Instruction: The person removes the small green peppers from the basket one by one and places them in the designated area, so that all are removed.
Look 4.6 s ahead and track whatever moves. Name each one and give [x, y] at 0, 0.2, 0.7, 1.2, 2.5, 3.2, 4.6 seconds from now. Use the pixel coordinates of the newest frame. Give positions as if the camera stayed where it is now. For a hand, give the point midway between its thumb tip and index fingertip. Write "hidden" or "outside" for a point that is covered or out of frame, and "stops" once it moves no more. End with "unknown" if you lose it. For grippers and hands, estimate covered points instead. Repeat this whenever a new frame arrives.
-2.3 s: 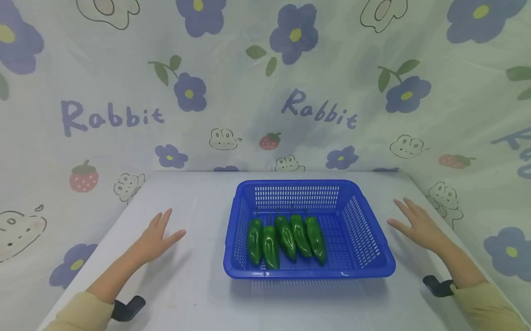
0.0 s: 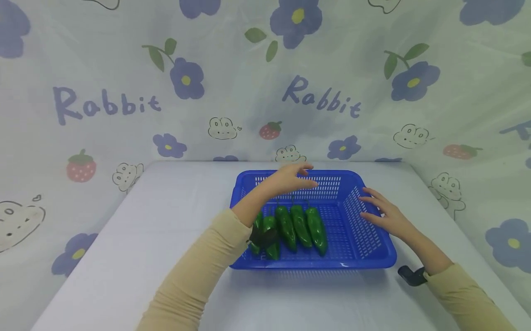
green pepper: [317, 230] [317, 230] [317, 230] [317, 230] [328, 233] [325, 231] [253, 180]
left hand: [308, 176] [309, 184] [305, 193] [307, 207] [326, 221] [323, 221] [246, 167]

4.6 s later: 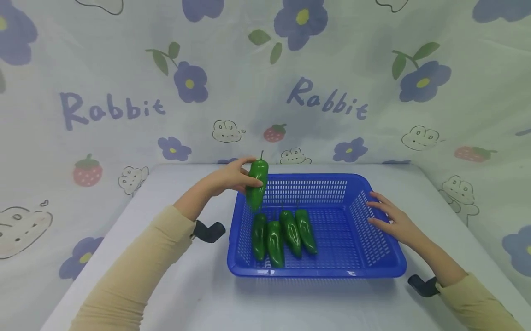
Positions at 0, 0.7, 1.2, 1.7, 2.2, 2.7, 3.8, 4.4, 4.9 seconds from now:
green pepper: [257, 184] [198, 201] [170, 219] [159, 225] [148, 232] [142, 235] stops
left hand: [249, 171] [190, 186] [159, 205] [149, 213] [138, 220] [133, 221] [120, 204] [158, 167] [231, 160]

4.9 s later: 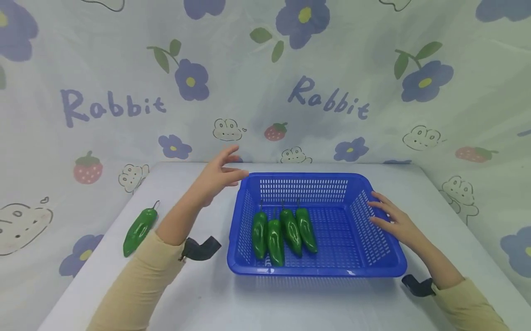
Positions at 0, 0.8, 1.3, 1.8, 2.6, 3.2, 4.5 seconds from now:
green pepper: [307, 231] [307, 231] [307, 231] [310, 234] [313, 237] [314, 228] [292, 190]
left hand: [232, 159] [288, 179] [293, 199] [304, 212] [314, 229] [313, 220] [288, 177]

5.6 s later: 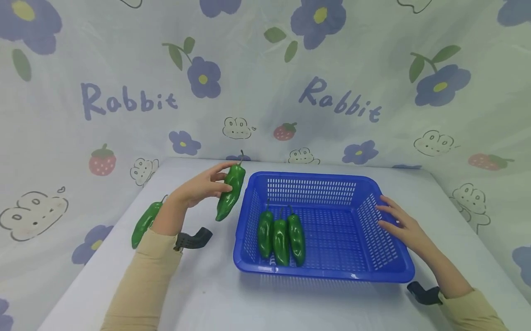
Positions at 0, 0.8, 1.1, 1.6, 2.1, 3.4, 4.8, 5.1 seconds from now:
green pepper: [231, 191] [188, 209] [178, 210] [169, 217] [168, 220] [162, 228] stops
left hand: [225, 176] [179, 192] [169, 196] [162, 205] [158, 212] [148, 222] [192, 185] [221, 176]

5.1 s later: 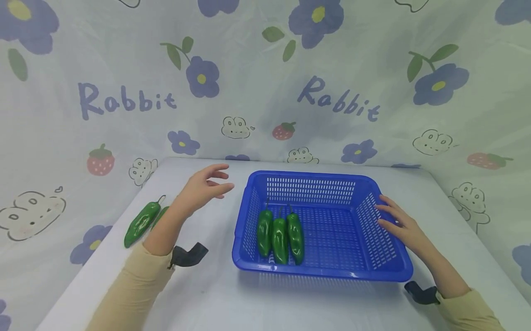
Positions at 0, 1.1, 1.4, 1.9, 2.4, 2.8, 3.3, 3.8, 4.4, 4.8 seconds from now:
green pepper: [295, 238] [295, 238] [295, 238] [295, 238] [295, 239] [297, 240] [299, 243] [302, 241] [308, 225] [308, 217]
left hand: [219, 175] [293, 171] [302, 188] [294, 206] [290, 217] [296, 228] [304, 233] [309, 230] [313, 217] [311, 208]

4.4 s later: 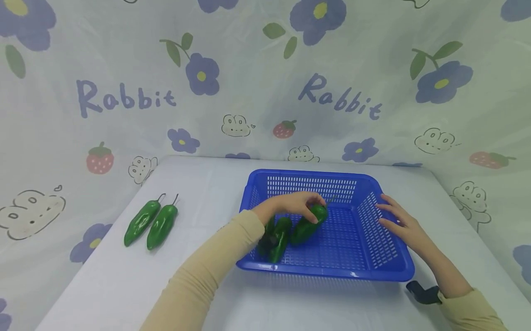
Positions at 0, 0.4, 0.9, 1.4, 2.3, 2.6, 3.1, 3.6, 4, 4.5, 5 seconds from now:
green pepper: [309, 224] [308, 217] [295, 205] [272, 184] [220, 175] [207, 185] [190, 204] [182, 222] [180, 225] [176, 227] [176, 228]
left hand: [314, 216] [311, 207] [298, 191] [269, 167] [212, 155] [197, 165] [180, 185] [176, 202] [176, 206] [175, 208] [172, 207]

